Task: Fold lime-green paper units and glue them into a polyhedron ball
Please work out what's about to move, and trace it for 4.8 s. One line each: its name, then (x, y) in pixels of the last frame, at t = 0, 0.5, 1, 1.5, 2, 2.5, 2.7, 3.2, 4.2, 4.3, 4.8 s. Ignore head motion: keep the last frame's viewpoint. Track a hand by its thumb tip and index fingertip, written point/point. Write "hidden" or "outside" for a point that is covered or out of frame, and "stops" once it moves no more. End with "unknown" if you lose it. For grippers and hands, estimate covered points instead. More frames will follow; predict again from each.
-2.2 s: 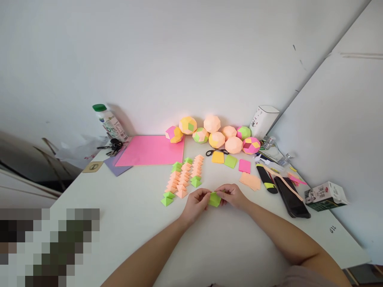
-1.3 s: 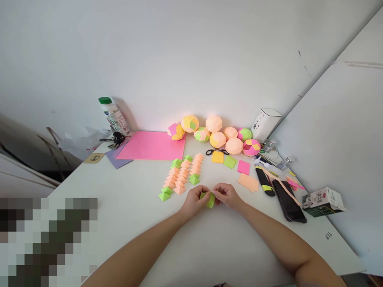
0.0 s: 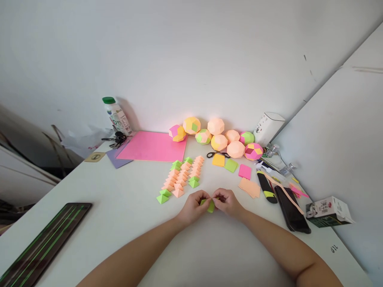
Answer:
lime-green folded paper square: (210, 206) (209, 203) (209, 200) (209, 198) (212, 202) (211, 200) (210, 194) (212, 197) stops
left hand: (210, 200)/(209, 203) (210, 194)/(207, 200) (205, 189)/(202, 195) (207, 192)/(208, 189) (211, 199)/(211, 192) (211, 201)/(212, 192) (208, 196)/(207, 188) (212, 200)/(210, 188) (208, 197)/(211, 190) (209, 198)/(212, 189) (213, 204)/(217, 194)
right hand: (213, 201)/(214, 202) (215, 193)/(216, 193) (216, 192)/(216, 196) (213, 197)/(211, 191) (215, 193)/(213, 190) (214, 194)/(213, 191) (213, 197)/(211, 190) (214, 195)/(216, 197) (212, 198)/(214, 199) stops

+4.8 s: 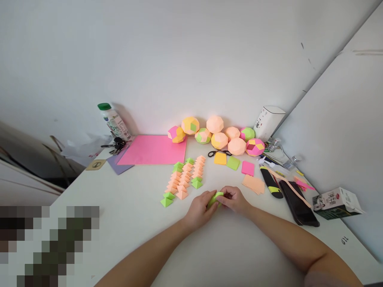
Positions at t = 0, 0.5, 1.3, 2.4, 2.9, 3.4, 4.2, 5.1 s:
left hand: (217, 203)/(221, 193) (214, 199)/(216, 189) (216, 199)/(222, 198) (215, 200)/(220, 202) (216, 200)/(221, 201) (216, 200)/(221, 198) (216, 199)/(218, 196) (213, 196)/(214, 200)
right hand: (217, 199)/(221, 199) (217, 198)/(222, 200) (217, 200)/(221, 196) (220, 195)/(219, 194) (220, 195)/(219, 193) (220, 194)/(222, 194) (219, 194)/(219, 195) (217, 197)/(214, 197)

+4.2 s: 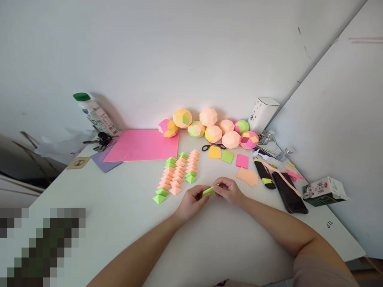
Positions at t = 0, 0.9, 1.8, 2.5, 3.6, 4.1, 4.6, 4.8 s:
left hand: (211, 193)/(213, 190) (208, 190)/(209, 194) (208, 190)/(207, 194) (208, 192)/(206, 196) (205, 188)/(202, 193) (205, 188)/(202, 192) (203, 185)/(202, 191) (203, 184)/(202, 189)

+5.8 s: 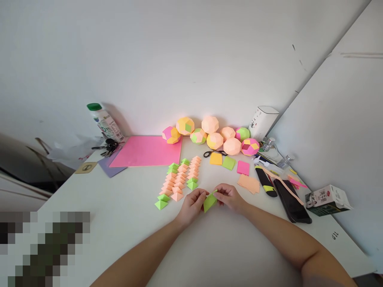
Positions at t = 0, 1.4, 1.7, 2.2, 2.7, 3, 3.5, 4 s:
lime-green folded paper square: (209, 202) (212, 203) (212, 199) (210, 199) (209, 208) (208, 210) (205, 207) (205, 203)
left hand: (207, 192)/(209, 196) (211, 196)/(217, 191) (210, 195)/(214, 190) (211, 197)/(208, 197) (208, 203)/(205, 206) (208, 212)/(204, 205) (206, 209)/(208, 201) (204, 208)/(206, 197)
right hand: (214, 194)/(214, 195) (213, 195)/(212, 191) (214, 193)/(213, 188) (212, 192)/(212, 187) (210, 199)/(214, 202) (210, 203)/(215, 206) stops

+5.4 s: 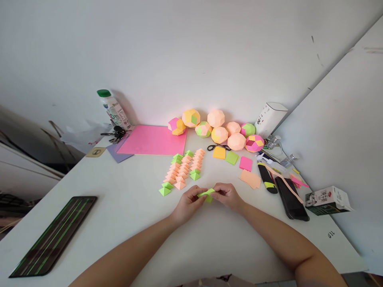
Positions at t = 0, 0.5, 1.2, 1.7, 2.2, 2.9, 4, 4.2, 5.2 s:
lime-green folded paper square: (208, 195) (208, 194) (207, 196) (208, 197) (208, 199) (209, 201) (210, 200) (210, 202) (210, 206)
left hand: (206, 195)/(210, 191) (206, 196)/(210, 195) (206, 197)/(209, 196) (206, 196)/(207, 197) (208, 196)/(207, 197) (207, 194)/(205, 196) (200, 189)/(198, 192) (206, 196)/(205, 196) (208, 199)/(205, 203)

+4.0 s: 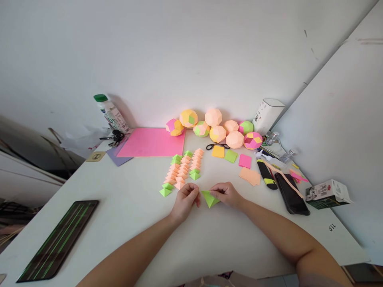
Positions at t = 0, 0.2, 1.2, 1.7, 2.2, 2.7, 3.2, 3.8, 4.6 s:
left hand: (200, 188)/(198, 191) (206, 194)/(205, 194) (208, 198)/(205, 201) (203, 191)/(201, 196) (200, 186)/(199, 191) (202, 187)/(204, 183) (203, 189)/(204, 184) (207, 195)/(206, 188) (208, 197)/(208, 190)
right hand: (211, 193)/(209, 196) (210, 195)/(209, 198) (212, 198)/(211, 200) (216, 188)/(219, 190) (212, 190)/(215, 192) (213, 190)/(211, 189) (211, 194)/(209, 189) (211, 193)/(209, 192) (210, 194)/(208, 193)

